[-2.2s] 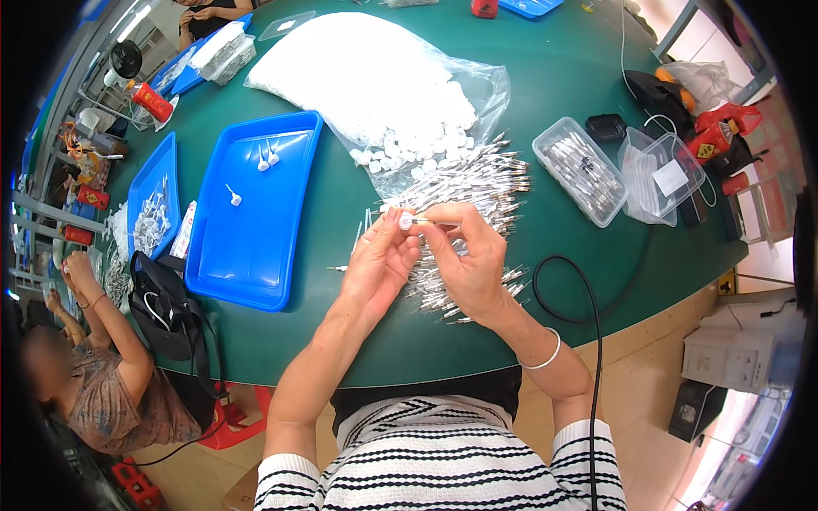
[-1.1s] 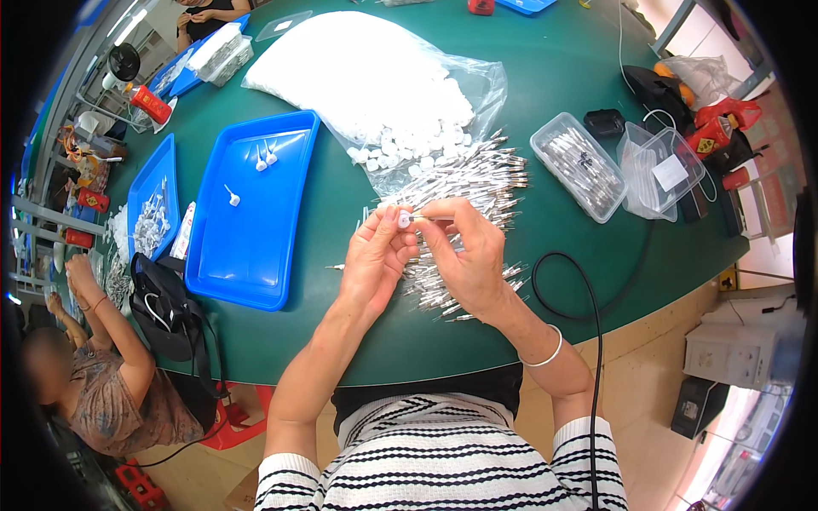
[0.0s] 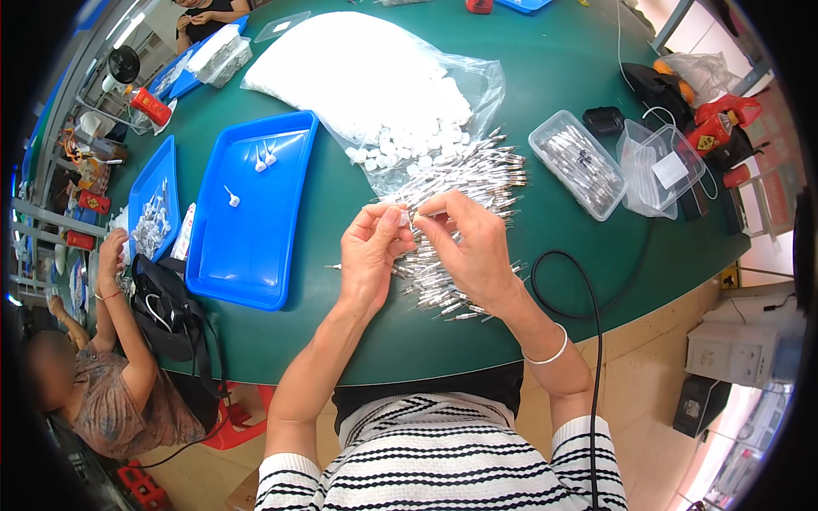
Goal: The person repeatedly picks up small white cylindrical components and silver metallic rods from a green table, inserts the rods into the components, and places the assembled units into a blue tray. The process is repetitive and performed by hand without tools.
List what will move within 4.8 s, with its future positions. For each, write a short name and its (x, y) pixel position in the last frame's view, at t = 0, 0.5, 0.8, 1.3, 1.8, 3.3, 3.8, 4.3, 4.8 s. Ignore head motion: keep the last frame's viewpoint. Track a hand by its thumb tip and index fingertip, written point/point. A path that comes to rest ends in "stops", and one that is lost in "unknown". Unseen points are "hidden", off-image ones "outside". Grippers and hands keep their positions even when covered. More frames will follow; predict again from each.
thin silver and white rod: (429, 215) (430, 216) (433, 213) (431, 213) (430, 215) (431, 222) (412, 217) (416, 217) (419, 220)

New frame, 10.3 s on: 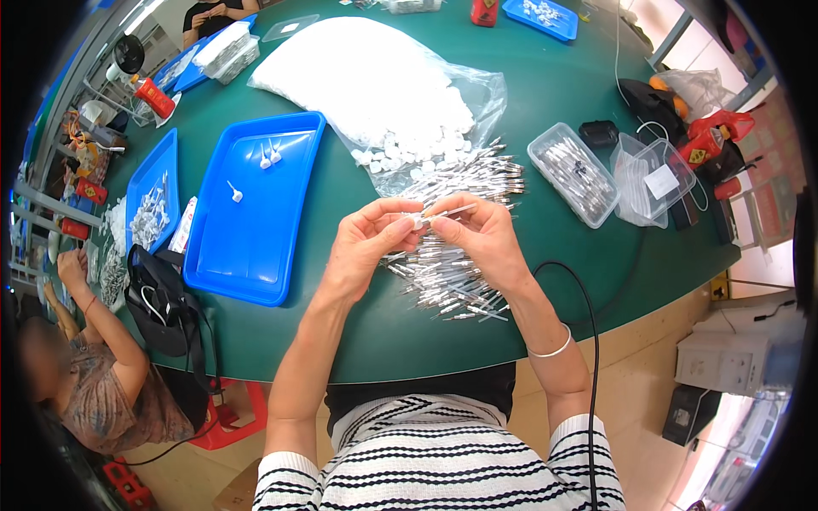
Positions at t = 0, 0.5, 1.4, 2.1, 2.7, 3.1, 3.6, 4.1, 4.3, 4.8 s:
thin silver and white rod: (449, 213) (447, 211) (444, 214) (461, 202) (446, 219) (445, 216) (454, 211) (445, 217) (443, 217) (451, 211)
left hand: (409, 221)/(418, 206) (418, 231)/(419, 212) (409, 230)/(410, 224) (403, 220)/(405, 215) (410, 221)/(415, 219) (408, 218)/(412, 216) (402, 212)/(412, 212) (404, 215)/(408, 214) (405, 217)/(408, 216) (401, 209)/(409, 209)
right hand: (438, 224)/(431, 215) (436, 222)/(430, 215) (431, 227)/(424, 218) (448, 211)/(444, 202) (433, 227)/(430, 214) (432, 227)/(429, 211) (440, 219)/(436, 205) (434, 227)/(427, 212) (433, 228)/(427, 214) (439, 220)/(435, 207)

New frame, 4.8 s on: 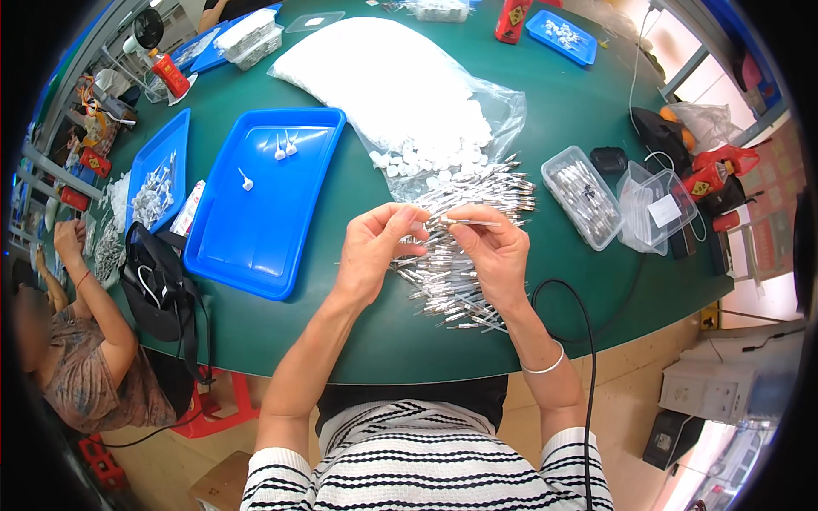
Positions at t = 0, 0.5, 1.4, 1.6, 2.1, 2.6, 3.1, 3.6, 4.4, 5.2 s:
small white cylindrical cap: hidden hidden hidden (412, 219) (424, 223) (429, 224) stops
left hand: (418, 215)/(426, 216) (426, 231)/(429, 231) (423, 230)/(429, 240) (407, 219)/(414, 224) (423, 226)/(427, 206) (420, 225)/(429, 211) stops
right hand: (456, 229)/(453, 216) (446, 239)/(443, 226) (449, 242)/(443, 232) (457, 237)/(451, 226) (456, 229)/(450, 220) (458, 228)/(453, 221) stops

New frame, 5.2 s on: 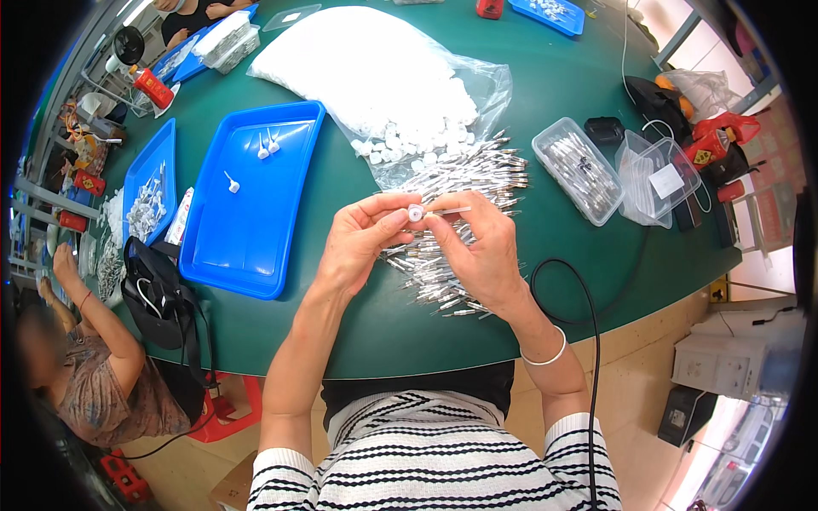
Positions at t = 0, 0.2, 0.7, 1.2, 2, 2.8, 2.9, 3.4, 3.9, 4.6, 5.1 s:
thin silver and white rod: (445, 212) (445, 211) (445, 212) (443, 211) (446, 207) (444, 209) (444, 209) (428, 216) (429, 218) (430, 217) (435, 230)
left hand: (405, 212)/(416, 199) (406, 213)/(416, 199) (407, 214)/(416, 199) (409, 215)/(417, 197) (410, 215)/(417, 197) (411, 215)/(418, 198) (411, 214)/(417, 197) (412, 217)/(414, 197) (412, 220)/(415, 203) (416, 226)/(414, 202) (417, 238)/(420, 214)
right hand: (430, 220)/(438, 209) (431, 220)/(439, 210) (431, 222)/(436, 211) (433, 221)/(437, 209) (434, 215)/(437, 208) (429, 219)/(431, 208) (430, 219)/(431, 205) (435, 221)/(435, 211) (436, 224)/(436, 219) (432, 223)/(428, 219) (435, 229)/(427, 231)

